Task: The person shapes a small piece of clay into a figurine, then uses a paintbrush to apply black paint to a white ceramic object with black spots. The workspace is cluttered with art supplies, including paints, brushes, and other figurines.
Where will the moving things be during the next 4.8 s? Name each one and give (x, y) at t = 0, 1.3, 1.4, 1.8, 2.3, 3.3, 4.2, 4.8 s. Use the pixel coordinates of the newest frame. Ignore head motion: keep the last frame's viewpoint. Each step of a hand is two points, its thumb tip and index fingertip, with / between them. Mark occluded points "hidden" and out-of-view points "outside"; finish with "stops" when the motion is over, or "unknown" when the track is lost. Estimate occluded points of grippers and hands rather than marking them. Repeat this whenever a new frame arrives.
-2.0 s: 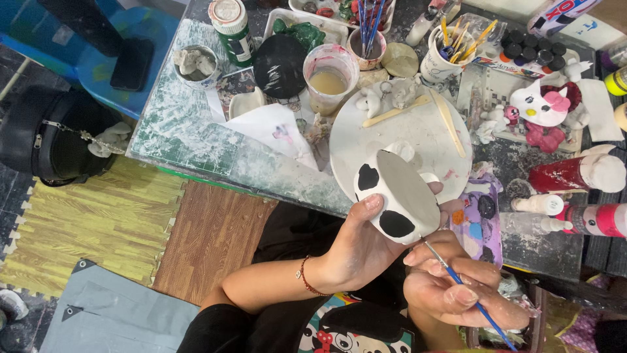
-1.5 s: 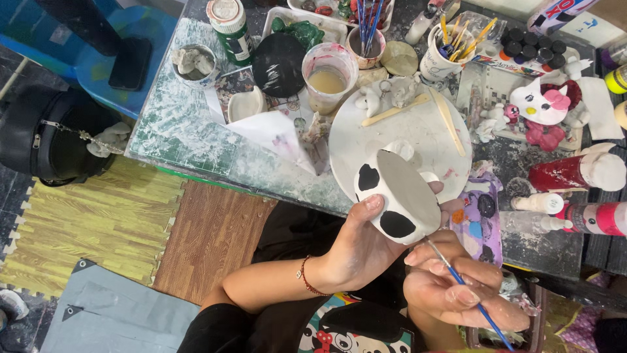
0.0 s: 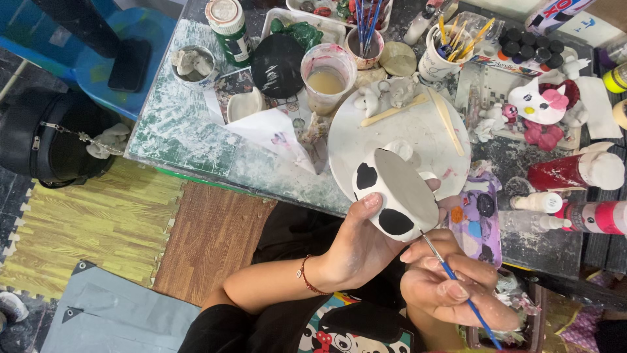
white ceramic pot with black spots: (395, 194) (395, 194) (395, 194) (395, 193) (385, 186) (388, 187) stops
thin blue paintbrush: (461, 290) (457, 295) (458, 293) (459, 292) (478, 291) (464, 286) (466, 287) (474, 288)
left hand: (375, 192)/(431, 179) (376, 192)/(429, 174) (375, 192)/(428, 174) (374, 192)/(425, 172) (361, 182)/(412, 163) (363, 183)/(418, 168) (364, 182)/(417, 166) (366, 184)/(414, 163)
right hand: (463, 286)/(480, 279) (465, 301)/(470, 286) (463, 301)/(473, 285) (470, 294)/(477, 284) (466, 272)/(480, 268) (449, 263)/(470, 262) (454, 264)/(474, 262) (468, 264)/(485, 268)

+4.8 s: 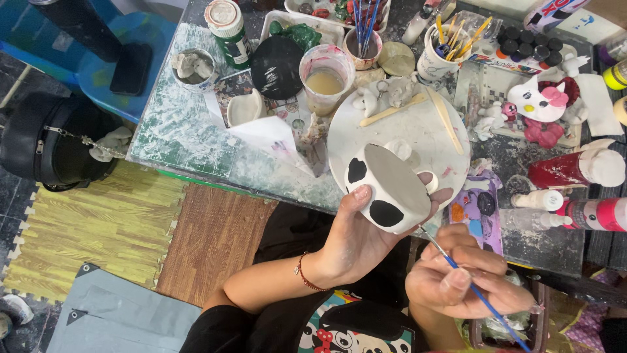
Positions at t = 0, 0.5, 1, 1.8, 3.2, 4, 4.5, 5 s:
white ceramic pot with black spots: (388, 188) (390, 190) (351, 174) (330, 167) (333, 167) (382, 190) (383, 199) (383, 198)
thin blue paintbrush: (474, 288) (479, 288) (531, 261) (434, 162) (437, 164) (480, 284) (440, 290) (440, 290)
left hand: (364, 185)/(413, 163) (366, 187)/(415, 165) (339, 180)/(370, 149) (322, 174)/(338, 142) (321, 171)/(346, 142) (356, 182)/(408, 167) (356, 196)/(425, 182) (358, 196)/(425, 183)
right hand: (468, 264)/(485, 268) (471, 264)/(485, 267) (516, 232)/(520, 235) (411, 151)/(421, 152) (417, 152)/(424, 154) (470, 272)/(484, 256) (444, 291)/(457, 273) (448, 297)/(461, 286)

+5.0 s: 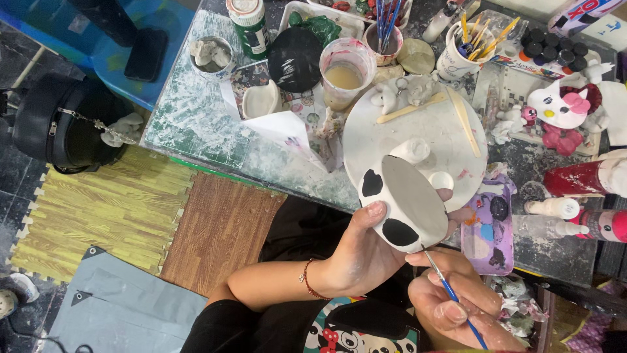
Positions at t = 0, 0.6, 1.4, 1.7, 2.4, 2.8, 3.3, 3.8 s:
left hand: (379, 200)/(446, 188) (382, 202)/(447, 188) (382, 201)/(447, 187) (384, 201)/(445, 182) (385, 200)/(437, 179) (383, 198)/(440, 179) (387, 198)/(442, 182) (388, 200)/(444, 184)
right hand: (463, 306)/(477, 295) (464, 313)/(476, 300) (467, 308)/(472, 297) (465, 308)/(472, 297) (463, 303)/(469, 291) (468, 293)/(463, 279) (474, 302)/(472, 291) (471, 297)/(470, 289)

